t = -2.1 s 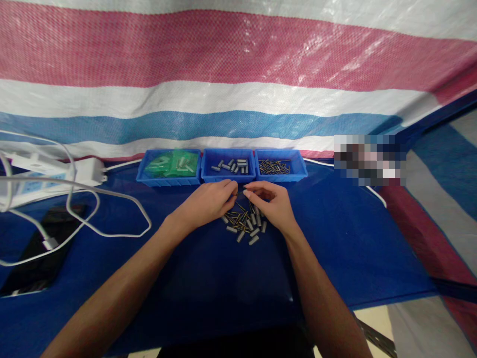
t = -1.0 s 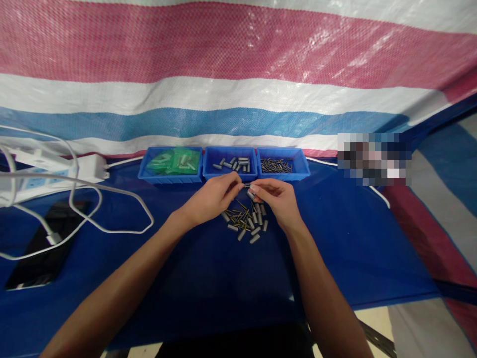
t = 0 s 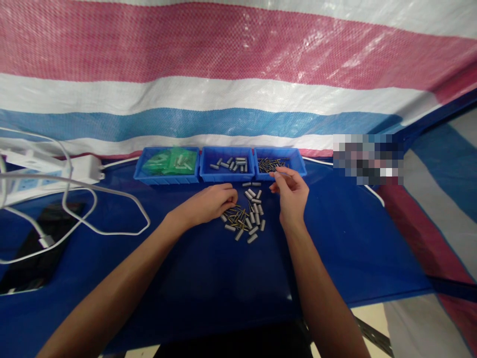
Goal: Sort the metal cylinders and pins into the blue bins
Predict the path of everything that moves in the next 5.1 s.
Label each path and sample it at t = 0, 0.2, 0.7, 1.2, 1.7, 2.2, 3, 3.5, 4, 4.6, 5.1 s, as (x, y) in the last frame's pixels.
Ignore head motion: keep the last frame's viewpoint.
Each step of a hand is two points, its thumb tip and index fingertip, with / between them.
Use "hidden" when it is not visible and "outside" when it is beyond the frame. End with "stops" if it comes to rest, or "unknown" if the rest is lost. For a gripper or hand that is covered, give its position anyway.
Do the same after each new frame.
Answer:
thin dark metal pin: hidden (240, 203) (243, 187) (240, 182) (241, 183) (243, 185) hidden hidden hidden hidden hidden
left hand: (234, 203)/(233, 208) (236, 200)/(235, 205) (244, 191)/(239, 187) (234, 177)/(238, 174) (238, 184)/(234, 174) (243, 190)/(238, 181) (239, 196)/(244, 195) (241, 198)/(251, 194) (237, 196)/(241, 195) (231, 196)/(235, 197) (239, 196)/(244, 189)
right hand: (276, 173)/(277, 170) (275, 173)/(275, 170) (267, 176)/(268, 173) (256, 181)/(256, 179) (248, 188)/(251, 179) (247, 189)/(248, 185) (261, 179)/(263, 176) (259, 179)/(262, 178) (258, 180)/(261, 180) (255, 185)/(255, 184) (252, 199)/(248, 193)

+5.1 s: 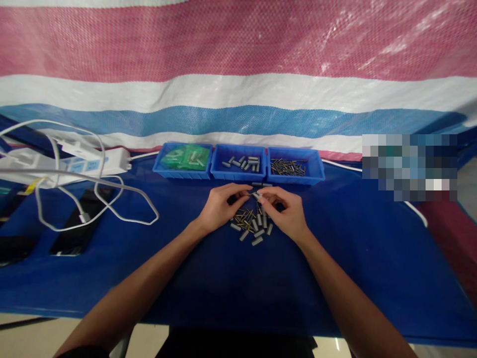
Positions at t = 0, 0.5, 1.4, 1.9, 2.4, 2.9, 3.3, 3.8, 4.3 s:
left hand: (248, 196)/(253, 189) (251, 201)/(248, 194) (245, 208)/(251, 213) (241, 203)/(248, 207) (249, 192)/(253, 192) (250, 194)/(251, 194) (257, 192)/(255, 187) (253, 194)/(255, 192) (238, 202)/(243, 203)
right hand: (260, 200)/(256, 194) (254, 202)/(253, 199) (278, 184)/(280, 182) (277, 187)/(277, 184) (267, 196)/(268, 185) (262, 199)/(265, 192) (258, 203)/(262, 200) (264, 196)/(264, 192) (285, 182)/(289, 172)

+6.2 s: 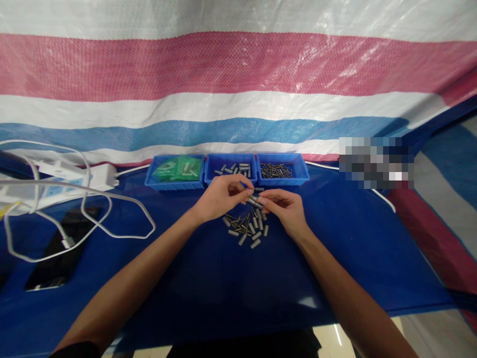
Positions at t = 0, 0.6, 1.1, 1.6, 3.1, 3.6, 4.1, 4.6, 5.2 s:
silver metal cylinder: (227, 221) (227, 221) (231, 217) (235, 211) stops
left hand: (255, 194)/(254, 191) (219, 214)/(230, 212) (230, 220)/(234, 217) (245, 203)/(243, 204) (245, 212)/(248, 208) (246, 207)/(249, 205) (245, 217)/(250, 211) (248, 206)/(249, 198) (253, 195)/(250, 191)
right hand: (260, 200)/(260, 196) (274, 186)/(278, 174) (273, 187)/(272, 182) (266, 192)/(265, 187) (274, 187)/(280, 172) (273, 189)/(275, 179) (271, 190)/(273, 181) (266, 194)/(266, 188) (257, 203)/(258, 198)

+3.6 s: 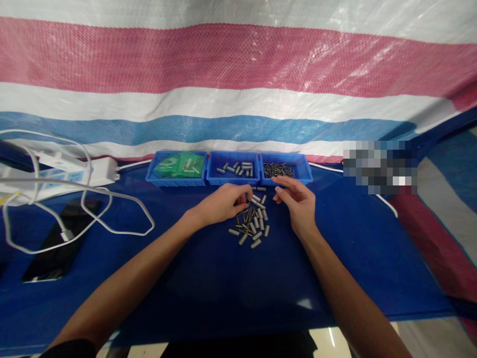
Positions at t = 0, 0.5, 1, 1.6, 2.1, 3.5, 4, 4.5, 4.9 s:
thin dark metal pin: hidden hidden hidden hidden hidden (252, 201) (256, 196) (265, 191) hidden
left hand: (247, 206)/(250, 204) (246, 216)/(251, 211) (250, 206)/(251, 197) (256, 195)/(252, 191) (245, 201)/(251, 203) (249, 205)/(245, 206) (253, 195)/(249, 203) (248, 205)/(248, 206) (243, 214)/(248, 213)
right hand: (276, 189)/(278, 179) (274, 190)/(276, 181) (269, 194)/(269, 188) (260, 203)/(261, 198) (274, 189)/(277, 178) (257, 205)/(254, 202) (261, 201)/(260, 197) (267, 193)/(268, 189) (278, 187)/(277, 175)

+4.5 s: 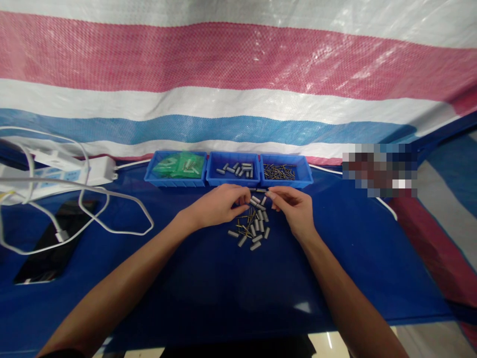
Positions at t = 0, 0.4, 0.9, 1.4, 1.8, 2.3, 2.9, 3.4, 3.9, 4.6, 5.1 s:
silver metal cylinder: (235, 210) (235, 210) (235, 210) (235, 210) (235, 210) (235, 210) (238, 206) (253, 192) (255, 198) hidden hidden
left hand: (247, 207)/(247, 207) (242, 216)/(248, 214) (255, 199)/(255, 200) (256, 201)/(252, 196) (255, 197)/(252, 199) (242, 202)/(242, 205) (237, 207)/(242, 207) (253, 196)/(253, 190) (256, 199)/(257, 198) (242, 231)/(240, 228) (228, 230)/(227, 231)
right hand: (268, 195)/(268, 190) (278, 189)/(277, 177) (273, 192)/(270, 187) (263, 205)/(262, 194) (263, 204)/(262, 197) (271, 196)/(268, 192) (271, 195)/(272, 183) (264, 202)/(265, 188) (259, 204)/(259, 195) (261, 200)/(258, 196) (262, 199)/(259, 196)

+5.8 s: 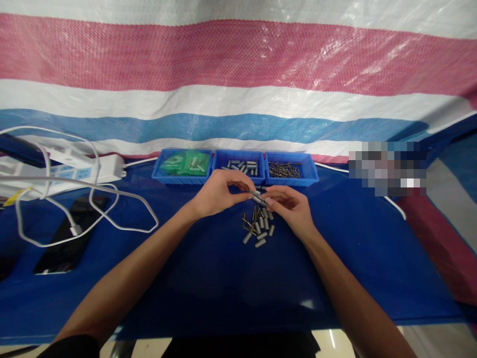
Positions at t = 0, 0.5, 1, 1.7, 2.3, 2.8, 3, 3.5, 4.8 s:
silver metal cylinder: (255, 195) (259, 195) (242, 167) hidden hidden hidden hidden hidden hidden
thin dark metal pin: hidden hidden hidden hidden (245, 209) (256, 199) (257, 201) (256, 200) hidden
left hand: (255, 196)/(255, 193) (259, 197)/(258, 193) (239, 173)/(245, 172) (240, 217)/(246, 221) (239, 207)/(238, 212) (249, 200)/(251, 202) (249, 202)/(251, 203) (250, 200)/(253, 201) (238, 211)/(241, 216)
right hand: (266, 201)/(265, 190) (263, 204)/(264, 196) (263, 201)/(262, 196) (268, 195)/(266, 193) (269, 195)/(267, 192) (264, 202)/(263, 194) (263, 204)/(262, 197) (264, 203)/(262, 193) (261, 231)/(257, 199)

